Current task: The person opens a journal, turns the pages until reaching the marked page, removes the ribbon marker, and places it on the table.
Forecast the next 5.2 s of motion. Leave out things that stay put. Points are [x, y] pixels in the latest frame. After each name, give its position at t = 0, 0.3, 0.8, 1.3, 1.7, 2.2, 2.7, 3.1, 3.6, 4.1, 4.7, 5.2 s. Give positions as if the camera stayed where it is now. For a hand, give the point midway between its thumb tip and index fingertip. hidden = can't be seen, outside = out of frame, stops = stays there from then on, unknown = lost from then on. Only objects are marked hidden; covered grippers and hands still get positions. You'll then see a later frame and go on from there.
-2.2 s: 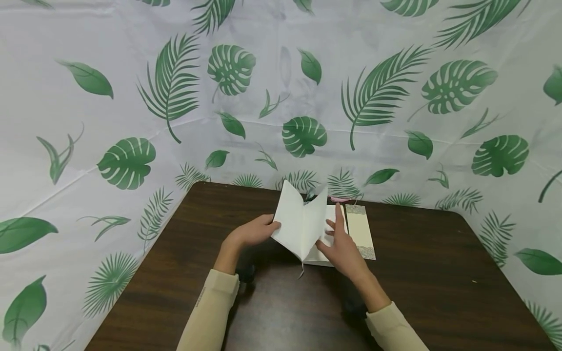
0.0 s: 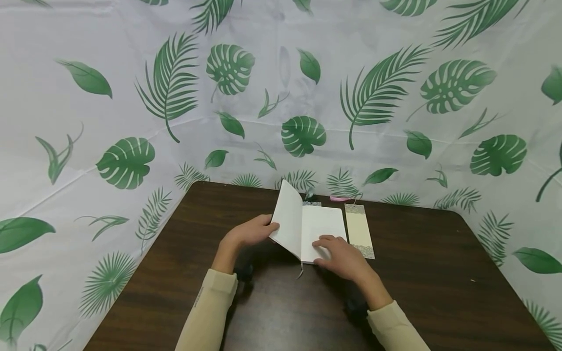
right hand: [317, 254] [319, 256] [326, 254] [329, 226] [316, 232] [295, 251] [298, 252] [310, 256] [320, 254] [321, 255] [325, 254] [329, 239]

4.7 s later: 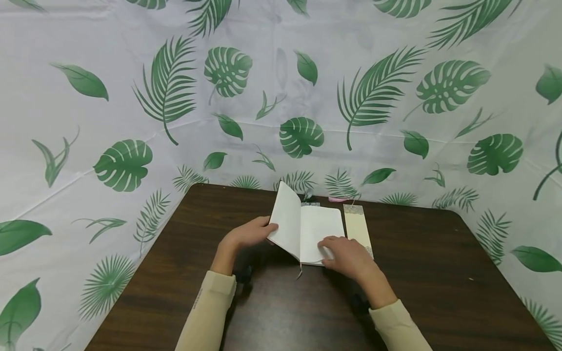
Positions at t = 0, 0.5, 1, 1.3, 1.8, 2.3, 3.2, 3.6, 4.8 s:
right hand: [324, 254] [328, 240] [323, 225] [308, 236] [297, 248] [301, 248] [320, 253] [322, 253] [331, 223]

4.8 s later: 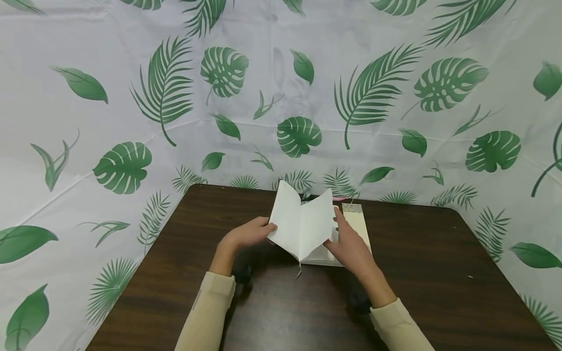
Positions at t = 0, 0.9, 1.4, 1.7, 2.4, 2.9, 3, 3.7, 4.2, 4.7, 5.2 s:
right hand: [329, 222] [299, 249] [305, 254] [310, 255] [319, 254] [325, 251] [327, 250] [333, 220] [303, 241] [294, 246] [297, 242]

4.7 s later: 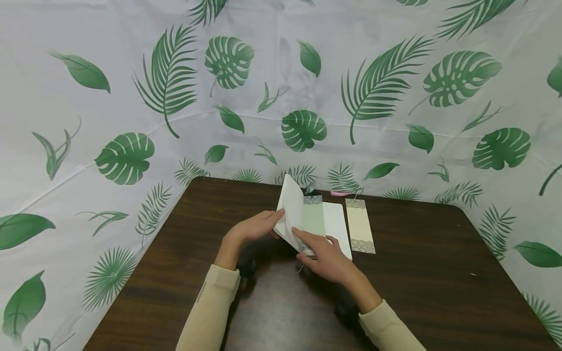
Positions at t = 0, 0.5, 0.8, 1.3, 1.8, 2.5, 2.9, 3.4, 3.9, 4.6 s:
pale green patterned bookmark: [314, 219] [314, 219] [314, 219] [313, 224] [313, 223] [339, 218] [363, 220] [381, 221] stops
right hand: [297, 242] [300, 237] [318, 221] [327, 213] [325, 217] [351, 211] [374, 212] [394, 215] [397, 217] [366, 211]

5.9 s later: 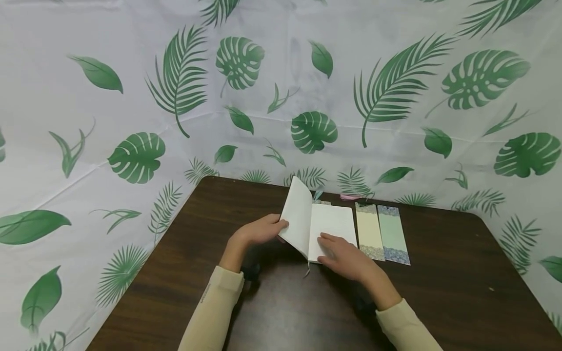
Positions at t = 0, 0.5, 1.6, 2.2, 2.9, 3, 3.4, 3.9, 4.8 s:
right hand: [320, 249] [326, 249] [340, 234] [321, 238] [308, 242] [307, 242] [305, 243] [314, 246] [329, 251]

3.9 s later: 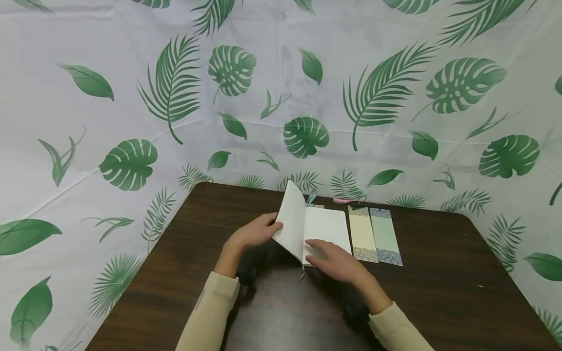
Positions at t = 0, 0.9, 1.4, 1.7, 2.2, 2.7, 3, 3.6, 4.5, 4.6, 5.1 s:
right hand: [308, 249] [323, 253] [328, 260] [332, 260] [338, 222] [309, 235] [300, 242] [299, 247] [321, 256] [323, 257] [329, 259]

